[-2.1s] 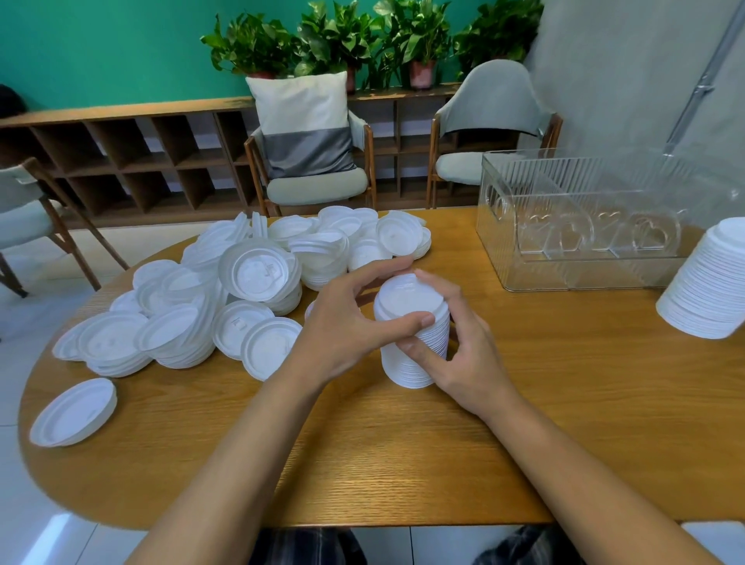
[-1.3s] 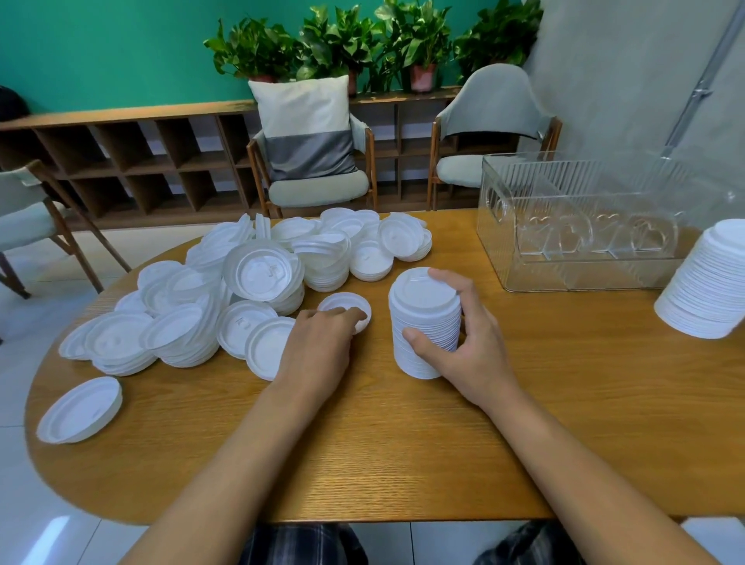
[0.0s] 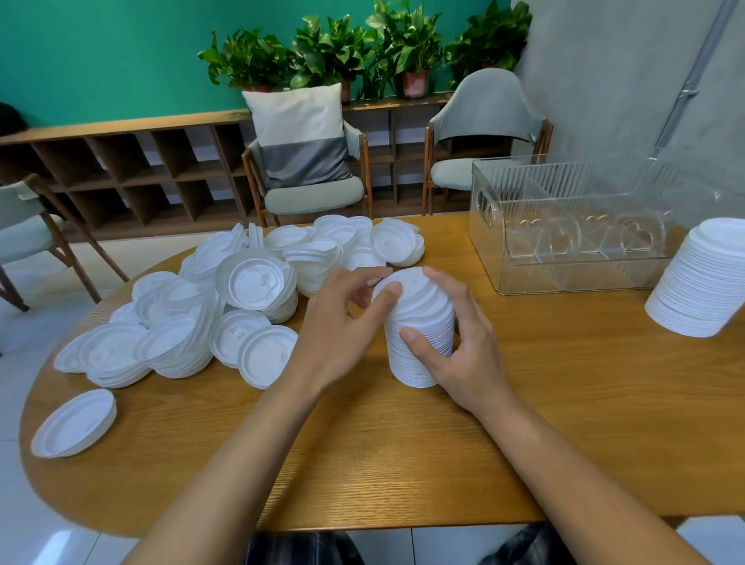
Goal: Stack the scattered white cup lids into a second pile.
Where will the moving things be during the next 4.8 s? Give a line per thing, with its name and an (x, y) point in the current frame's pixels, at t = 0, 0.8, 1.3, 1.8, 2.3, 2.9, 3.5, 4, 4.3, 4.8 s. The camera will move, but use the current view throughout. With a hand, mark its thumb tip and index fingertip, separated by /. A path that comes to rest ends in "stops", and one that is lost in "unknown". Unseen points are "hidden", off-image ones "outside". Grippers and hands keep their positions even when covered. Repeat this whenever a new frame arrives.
tall stack of white cup lids: (419, 335) (414, 342) (411, 341) stops
white cup lid: (269, 355) (269, 355) (269, 355) (272, 361) (259, 355) (331, 325) (344, 272) (397, 299) (398, 303) (404, 307)
left hand: (393, 284)/(397, 268) (445, 313)/(389, 293) (428, 316)/(403, 284) (310, 369)/(303, 344) (283, 387)/(290, 358) (346, 343)/(337, 330) (313, 262)/(316, 247) (390, 266)/(397, 286) (415, 317)/(403, 275) (422, 325)/(405, 282)
right hand: (405, 329)/(425, 273) (399, 340)/(423, 271) (396, 340)/(416, 286) (394, 345)/(415, 284) (394, 344)/(414, 284) (393, 345)/(414, 285) (393, 341)/(418, 273) (394, 343)/(416, 273) (393, 343)/(416, 274) (393, 346)/(411, 286)

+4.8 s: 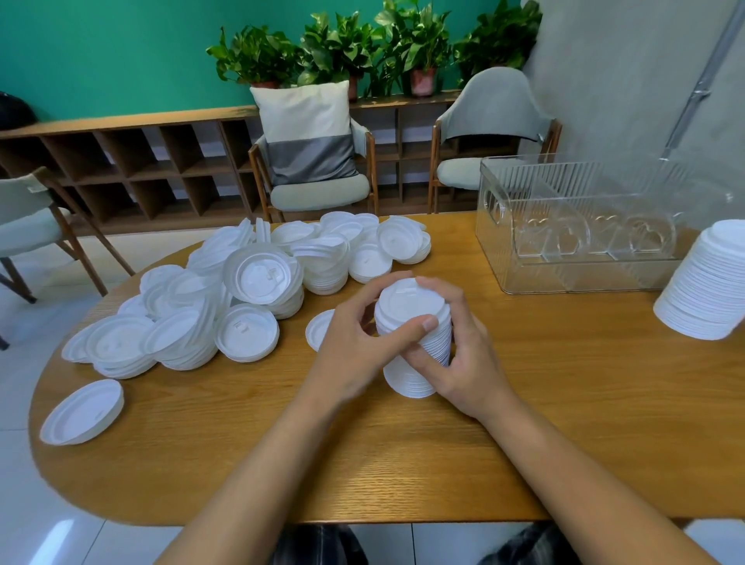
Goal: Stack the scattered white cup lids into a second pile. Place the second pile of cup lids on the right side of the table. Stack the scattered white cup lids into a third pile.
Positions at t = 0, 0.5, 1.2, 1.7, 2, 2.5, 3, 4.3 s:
tall stack of white cup lids: (413, 340) (415, 338) (476, 329) (602, 303) (625, 288) stops
left hand: (429, 322)/(413, 278) (431, 324)/(415, 284) (423, 353)/(423, 328) (487, 330)/(484, 311) (487, 329)/(483, 310) (486, 329)/(484, 310) (480, 336)/(479, 317) (317, 351)/(322, 328)
right hand: (400, 342)/(419, 283) (395, 361)/(427, 279) (454, 365)/(506, 287) (574, 328)/(646, 268) (597, 308)/(667, 256) (602, 303)/(673, 254) (581, 368)/(635, 321) (345, 346)/(345, 338)

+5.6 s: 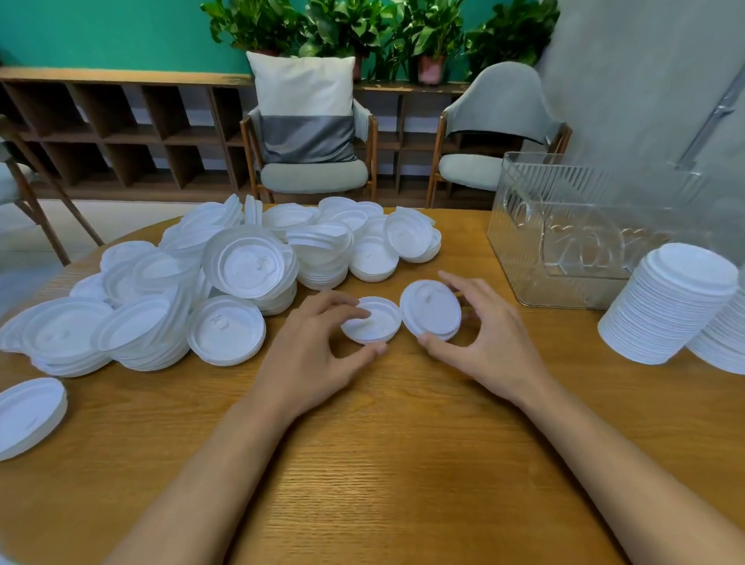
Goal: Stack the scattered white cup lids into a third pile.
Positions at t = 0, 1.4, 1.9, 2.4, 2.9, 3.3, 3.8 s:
white cup lid: (430, 310) (412, 352) (413, 351) (414, 354) (418, 348) (430, 345) (430, 341)
white cup lid: (372, 319) (405, 331) (411, 334) (415, 336) (418, 334) (429, 330) hidden
white cup lid: (374, 257) (374, 257) (374, 257) (374, 257) (376, 258) (375, 279) (408, 306)
left hand: (383, 344)/(369, 314) (411, 351)/(399, 306) (431, 360)/(405, 319) (410, 323)/(405, 329) (366, 289)/(383, 260) (368, 305)/(382, 290) (398, 296)/(395, 264)
right hand: (419, 339)/(437, 272) (405, 372)/(413, 296) (407, 378)/(415, 302) (410, 374)/(417, 303) (415, 362)/(420, 298) (426, 361)/(433, 301) (419, 358)/(435, 279)

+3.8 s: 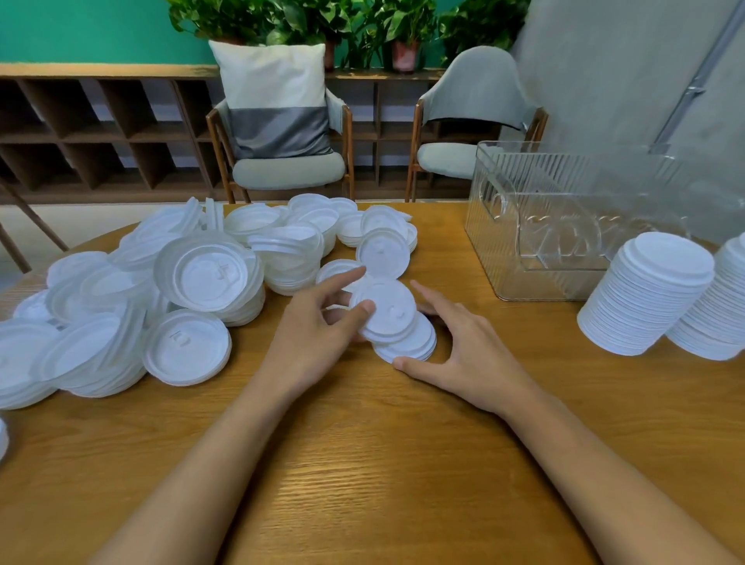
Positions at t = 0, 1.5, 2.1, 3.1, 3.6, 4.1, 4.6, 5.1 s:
white cup lid: (406, 345) (401, 357) (400, 359) (404, 348) (405, 349) (398, 355) stops
white cup lid: (382, 309) (397, 336) (397, 339) (403, 332) hidden hidden hidden hidden
white cup lid: (340, 277) (340, 277) (340, 277) (351, 293) (394, 324) (391, 332) (392, 337) (395, 340)
left hand: (369, 300)/(366, 266) (404, 362)/(394, 290) (402, 372)/(398, 294) (356, 309)/(351, 291) (404, 332)/(384, 298) (394, 353)/(392, 287) (396, 360)/(394, 306) (411, 370)/(392, 317)
right hand: (395, 364)/(409, 280) (393, 378)/(404, 290) (402, 383)/(407, 300) (396, 365)/(405, 294) (397, 366)/(400, 287) (395, 375)/(399, 289) (393, 381)/(397, 299) (393, 387)/(398, 301)

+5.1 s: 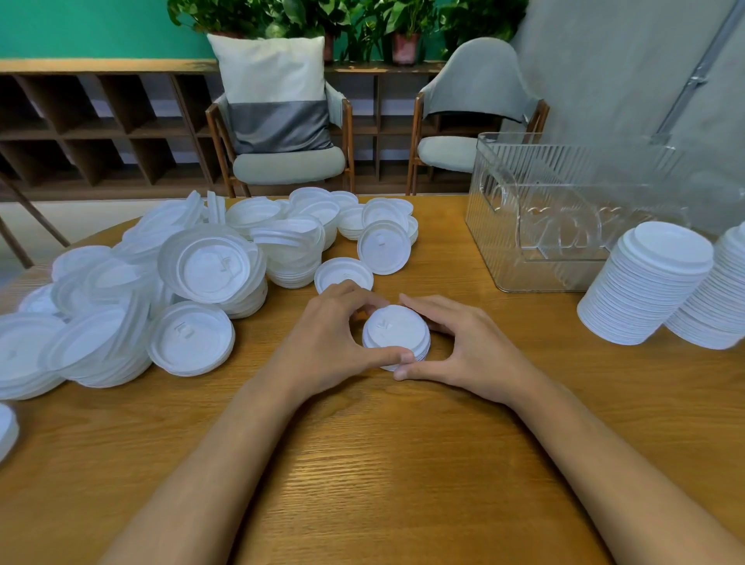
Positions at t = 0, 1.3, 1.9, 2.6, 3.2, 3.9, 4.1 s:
white cup lid: (399, 350) (405, 336) (404, 342) (401, 346) (402, 346) (409, 336) (409, 334)
white cup lid: (343, 276) (368, 279) (394, 319) (396, 324) (399, 324) (408, 317) (410, 316)
white cup lid: hidden hidden (352, 292) (352, 292) (352, 292) (366, 287) (373, 278)
left hand: (411, 359)/(393, 308) (359, 282)/(354, 244) (393, 329)/(387, 285) (404, 346)/(395, 294) (412, 337)/(389, 307) (363, 300)/(368, 270) (365, 284)/(355, 254)
right hand: (395, 376)/(399, 292) (395, 354)/(406, 275) (393, 361)/(396, 287) (391, 370)/(397, 286) (389, 364)/(401, 286) (397, 349)/(411, 278) (396, 348)/(409, 276)

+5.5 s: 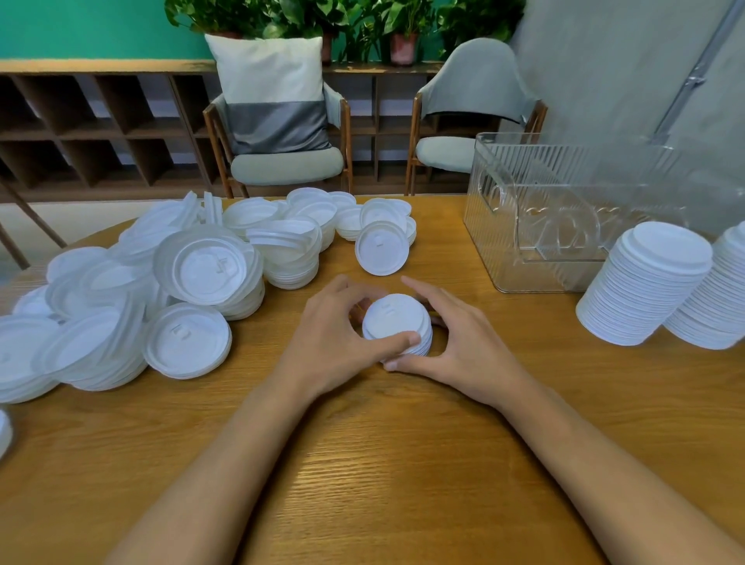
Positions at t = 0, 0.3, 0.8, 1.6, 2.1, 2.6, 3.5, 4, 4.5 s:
white cup lid: (402, 344) (403, 344) (405, 343) (442, 321) (443, 323) (439, 324) (435, 331) stops
white cup lid: (395, 319) (399, 321) (402, 322) (447, 299) (447, 303) (442, 304) hidden hidden hidden
white cup lid: (382, 248) (382, 248) (382, 248) (376, 241) (378, 291) (388, 269) (429, 305) stops
left hand: (417, 341)/(392, 299) (433, 343)/(382, 317) (395, 311)/(387, 310) (386, 264)/(385, 248) (382, 317)/(389, 305) (395, 293)/(388, 284) (443, 326)/(414, 280) (440, 314)/(420, 288) (319, 290)/(353, 263)
right hand: (385, 367)/(400, 278) (387, 372)/(398, 288) (391, 361)/(400, 285) (434, 337)/(440, 275) (432, 340)/(439, 278) (427, 338)/(436, 279) (425, 353)/(434, 265) stops

